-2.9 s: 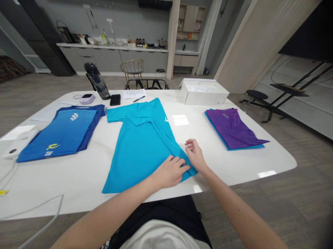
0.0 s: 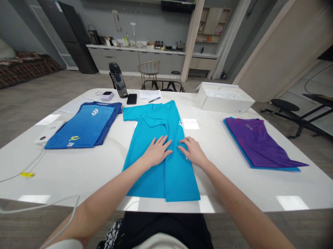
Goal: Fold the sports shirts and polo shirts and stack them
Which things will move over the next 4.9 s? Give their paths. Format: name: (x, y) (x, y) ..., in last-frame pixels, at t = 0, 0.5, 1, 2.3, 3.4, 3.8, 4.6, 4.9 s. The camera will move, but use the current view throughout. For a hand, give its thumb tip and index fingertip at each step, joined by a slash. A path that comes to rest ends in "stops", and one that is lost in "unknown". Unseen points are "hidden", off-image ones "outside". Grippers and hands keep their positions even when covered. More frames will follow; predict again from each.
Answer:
turquoise T-shirt with white print: (160, 147) (158, 146) (157, 141) (157, 136) (165, 139) (165, 145) (165, 149) (167, 148)
left hand: (172, 151)/(171, 140) (151, 111)/(150, 109) (150, 106)/(150, 107) (128, 103)/(128, 106) (171, 118)/(169, 113) (171, 118)/(169, 112) (162, 129)/(163, 124) (157, 146)/(153, 143)
right hand: (179, 146)/(179, 143) (178, 116)/(177, 115) (171, 104)/(171, 103) (148, 104)/(146, 101) (171, 114)/(171, 109) (172, 121)/(172, 116) (173, 131)/(174, 126) (175, 130)/(176, 127)

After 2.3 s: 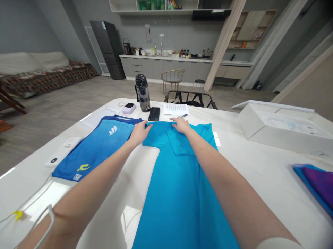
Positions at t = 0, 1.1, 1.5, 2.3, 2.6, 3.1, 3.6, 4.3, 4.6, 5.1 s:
turquoise T-shirt with white print: (182, 173) (194, 183) (194, 193) (197, 207) (202, 211) (207, 213) (210, 221) (216, 238) (213, 227) (211, 224)
left hand: (151, 125)/(150, 127) (205, 151)/(202, 141) (205, 151)/(202, 141) (196, 174)/(197, 164) (189, 211)/(182, 200) (180, 234)/(172, 229) outside outside outside outside
right hand: (173, 124)/(171, 120) (206, 145)/(204, 137) (208, 158)/(206, 147) (211, 179)/(210, 166) (216, 181)/(215, 172) (187, 215)/(179, 205) (196, 230)/(190, 218) outside outside outside

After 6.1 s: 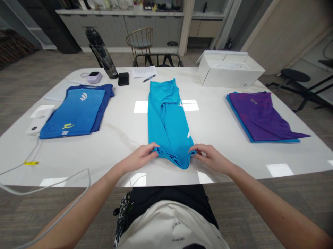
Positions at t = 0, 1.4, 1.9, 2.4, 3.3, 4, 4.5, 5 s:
turquoise T-shirt with white print: (168, 123) (164, 101) (165, 107) (165, 110) (162, 108) stops
left hand: (158, 154)/(160, 155) (150, 73)/(157, 78) (153, 84)/(152, 83) (159, 90)/(160, 87) (161, 94)/(160, 96) (166, 114)/(165, 107) (165, 118)/(164, 110) (155, 132)/(154, 122)
right hand: (192, 155)/(189, 155) (178, 72)/(174, 75) (175, 83)/(175, 83) (166, 86)/(166, 84) (165, 105)/(165, 99) (167, 111)/(168, 104) (173, 124)/(171, 116) (178, 133)/(179, 123)

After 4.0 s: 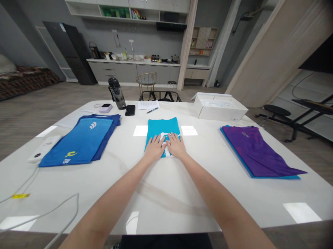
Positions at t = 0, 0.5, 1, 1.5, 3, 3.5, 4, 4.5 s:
turquoise T-shirt with white print: (163, 136) (164, 137) (164, 137) (165, 137) (172, 171) (182, 167) (270, 182) (312, 169)
left hand: (166, 144)/(165, 137) (166, 148)/(164, 140) (155, 163)/(155, 152) (151, 152)/(147, 147) (159, 145)/(154, 140) (172, 134)/(171, 133) (241, 145)/(241, 144) (270, 138)/(266, 140)
right hand: (167, 141)/(169, 134) (172, 155)/(171, 146) (178, 165)/(179, 153) (181, 152)/(185, 158) (181, 144)/(185, 144) (201, 140)/(201, 143) (292, 172)/(287, 171) (321, 142)/(314, 141)

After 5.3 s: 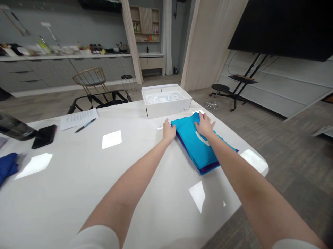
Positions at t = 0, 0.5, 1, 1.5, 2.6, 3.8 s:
blue gradient sports shirt with logos: outside outside outside outside (14, 211) (101, 201)
left hand: (175, 126)/(170, 119) (173, 146)/(175, 135) (86, 189)/(91, 180) outside (59, 217)/(63, 219) (114, 157)/(113, 148)
right hand: (194, 122)/(199, 113) (186, 140)/(184, 136) (108, 190)/(102, 188) (11, 233)/(22, 225) (82, 186)/(75, 182) outside

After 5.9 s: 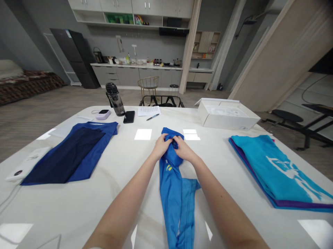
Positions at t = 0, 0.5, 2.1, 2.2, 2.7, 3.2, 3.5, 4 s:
blue gradient sports shirt with logos: (174, 180) (175, 178) (173, 177) (173, 176) (173, 176) (172, 175) (172, 175) (178, 168)
left hand: (173, 139)/(172, 136) (163, 129)/(172, 133) unknown
right hand: (173, 147)/(169, 137) (175, 138)/(173, 137) (196, 139)/(200, 134) (196, 139)/(201, 135) (177, 150)/(175, 146) (168, 145)/(167, 139) (184, 142)/(181, 142) (202, 141)/(199, 137)

